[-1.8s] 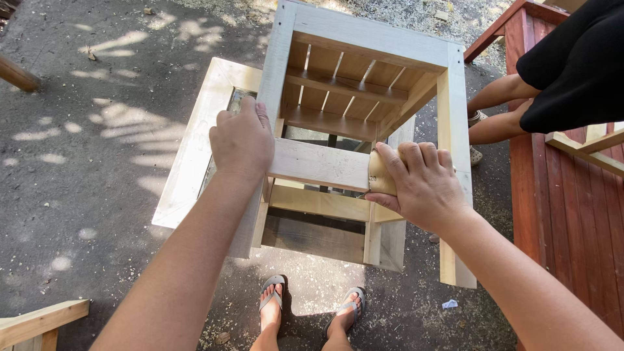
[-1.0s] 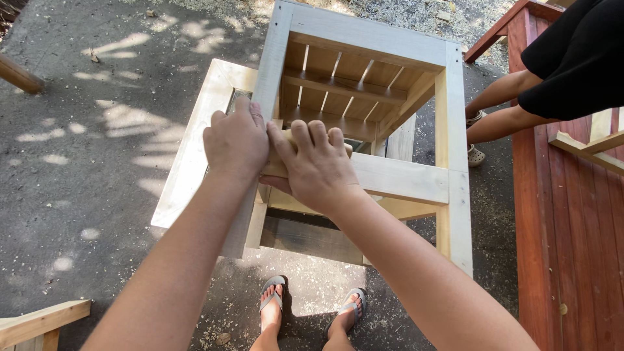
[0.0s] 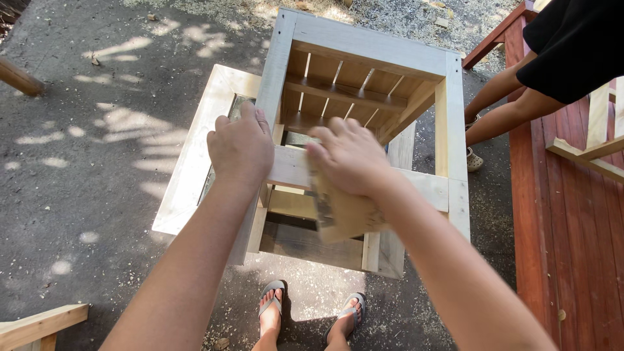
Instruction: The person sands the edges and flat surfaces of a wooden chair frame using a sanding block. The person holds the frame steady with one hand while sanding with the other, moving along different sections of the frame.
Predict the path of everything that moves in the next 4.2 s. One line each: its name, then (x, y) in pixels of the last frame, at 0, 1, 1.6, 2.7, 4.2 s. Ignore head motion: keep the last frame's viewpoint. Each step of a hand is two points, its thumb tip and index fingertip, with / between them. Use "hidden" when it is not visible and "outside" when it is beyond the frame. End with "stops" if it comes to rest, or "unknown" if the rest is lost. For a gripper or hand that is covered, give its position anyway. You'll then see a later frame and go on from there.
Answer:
sandpaper sheet with tan backing: (341, 200) (342, 184) (378, 176) (321, 161) (250, 204)
left hand: (263, 111)/(253, 120) (262, 112)/(253, 122) (261, 110)/(253, 119) (250, 192)/(235, 162) (233, 181)/(243, 156)
right hand: (312, 146)/(316, 138) (369, 201)/(315, 155) (373, 179)/(357, 166) (282, 191)/(285, 155) (228, 218)/(243, 195)

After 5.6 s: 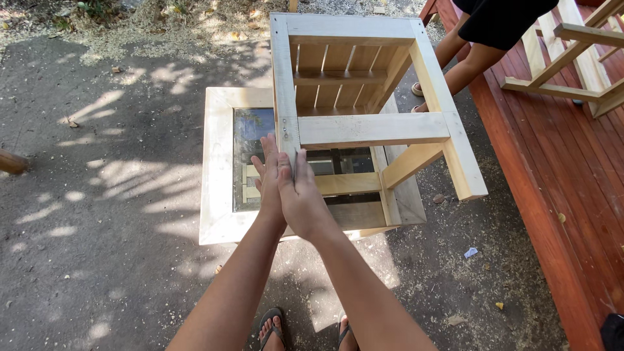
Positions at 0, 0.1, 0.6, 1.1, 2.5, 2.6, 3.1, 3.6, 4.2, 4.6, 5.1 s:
sandpaper sheet with tan backing: (297, 173) (299, 174) (306, 200) (303, 165) (342, 158) (325, 153) (290, 163) (280, 169) (269, 181) (274, 178) (277, 160)
left hand: (285, 153)/(272, 134) (288, 156)/(270, 136) (294, 156)/(280, 127) (291, 152)/(282, 125) (294, 133)/(294, 124) (282, 108)/(290, 103) (303, 184)/(294, 163) (322, 190)/(306, 152) (319, 192)/(287, 161) (325, 191)/(299, 154) (321, 176)/(297, 141)
right hand: (284, 176)/(305, 159) (284, 175)/(302, 156) (295, 182)/(295, 163) (298, 170)/(281, 162) (378, 140)/(350, 146) (371, 125)/(348, 132) (353, 105)/(355, 114) stops

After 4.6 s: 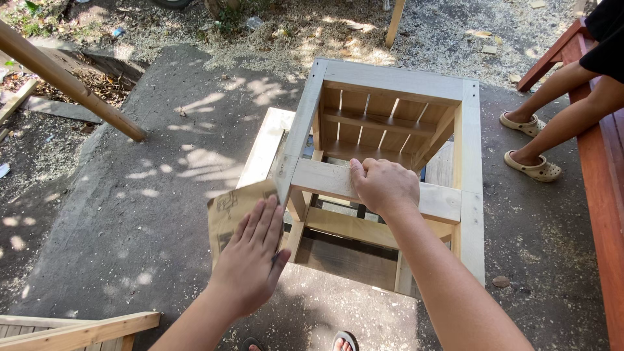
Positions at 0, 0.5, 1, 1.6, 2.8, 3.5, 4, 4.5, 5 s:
sandpaper sheet with tan backing: (243, 218) (254, 202) (266, 179) (278, 148) (255, 227) (249, 218) (251, 194) (263, 161) (272, 148)
left hand: (289, 245)/(276, 202) (291, 228)/(282, 189) (303, 201)/(295, 167) (311, 166)/(303, 137) (261, 198)/(269, 204) (291, 222)/(277, 187) (289, 206)/(288, 170) (312, 164)/(300, 133) (322, 149)/(313, 122)

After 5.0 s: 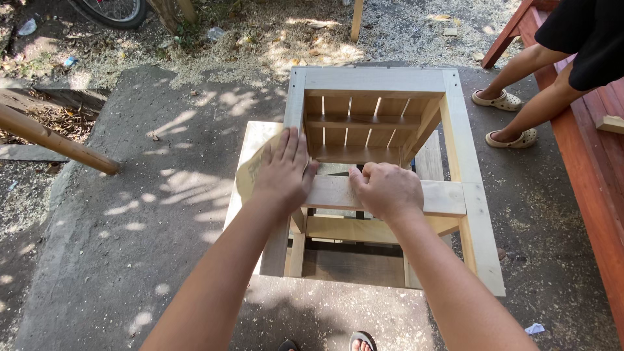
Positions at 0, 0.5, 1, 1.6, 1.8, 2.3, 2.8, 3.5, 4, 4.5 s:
sandpaper sheet with tan backing: (263, 170) (261, 199) (258, 208) (266, 186) (263, 206) (259, 215) (262, 204) (270, 196) (262, 212) (264, 208)
left hand: (315, 163)/(301, 136) (292, 220)/(290, 193) (284, 225)/(290, 192) (284, 207)/(292, 182) (283, 226)/(289, 197) (284, 238)/(289, 205) (283, 227)/(287, 196) (288, 220)/(290, 191) (286, 234)/(289, 201) (286, 227)/(288, 198)

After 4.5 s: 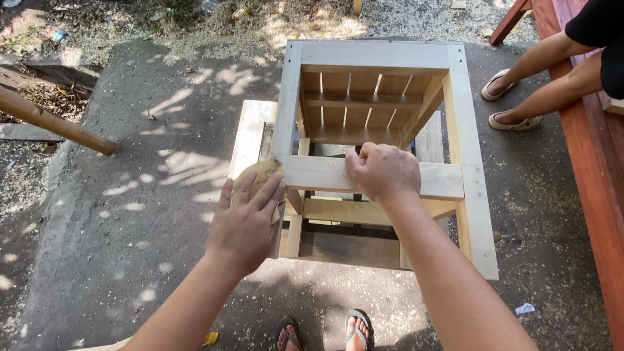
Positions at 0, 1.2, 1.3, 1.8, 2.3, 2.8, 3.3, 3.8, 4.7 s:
sandpaper sheet with tan backing: (257, 189) (257, 191) (254, 195) (255, 183) (259, 167) (258, 165) (254, 200) (253, 187) (258, 160)
left hand: (280, 208)/(283, 179) (280, 215)/(281, 182) (277, 219)/(279, 185) (273, 203)/(275, 174) (274, 186)/(275, 160) (271, 176)/(270, 151) (268, 208)/(263, 176) (273, 202)/(271, 171) (275, 178)/(274, 152)

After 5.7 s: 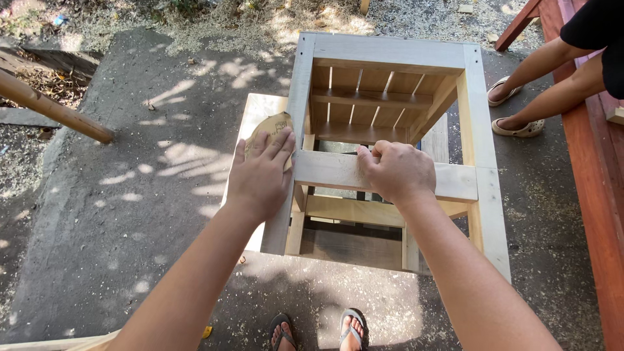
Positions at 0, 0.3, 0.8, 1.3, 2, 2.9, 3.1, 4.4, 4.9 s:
sandpaper sheet with tan backing: (269, 141) (267, 194) (269, 209) (273, 193) (289, 178) (487, 170) (485, 105) (494, 170) (511, 219)
left hand: (290, 165)/(291, 135) (288, 222)/(286, 182) (293, 248)/(279, 204) (299, 221)/(283, 181) (336, 204)/(341, 178) (395, 167)/(387, 136) (409, 155)/(399, 127) (436, 187)/(410, 159) (489, 159)/(455, 152)
right hand: (360, 148)/(374, 165) (360, 148)/(371, 164) (360, 147)/(371, 164) (359, 147)/(371, 162) (356, 191)/(355, 144) (442, 199)/(469, 155) (460, 115)/(475, 86) (460, 192)/(474, 157) (539, 196)/(490, 182)

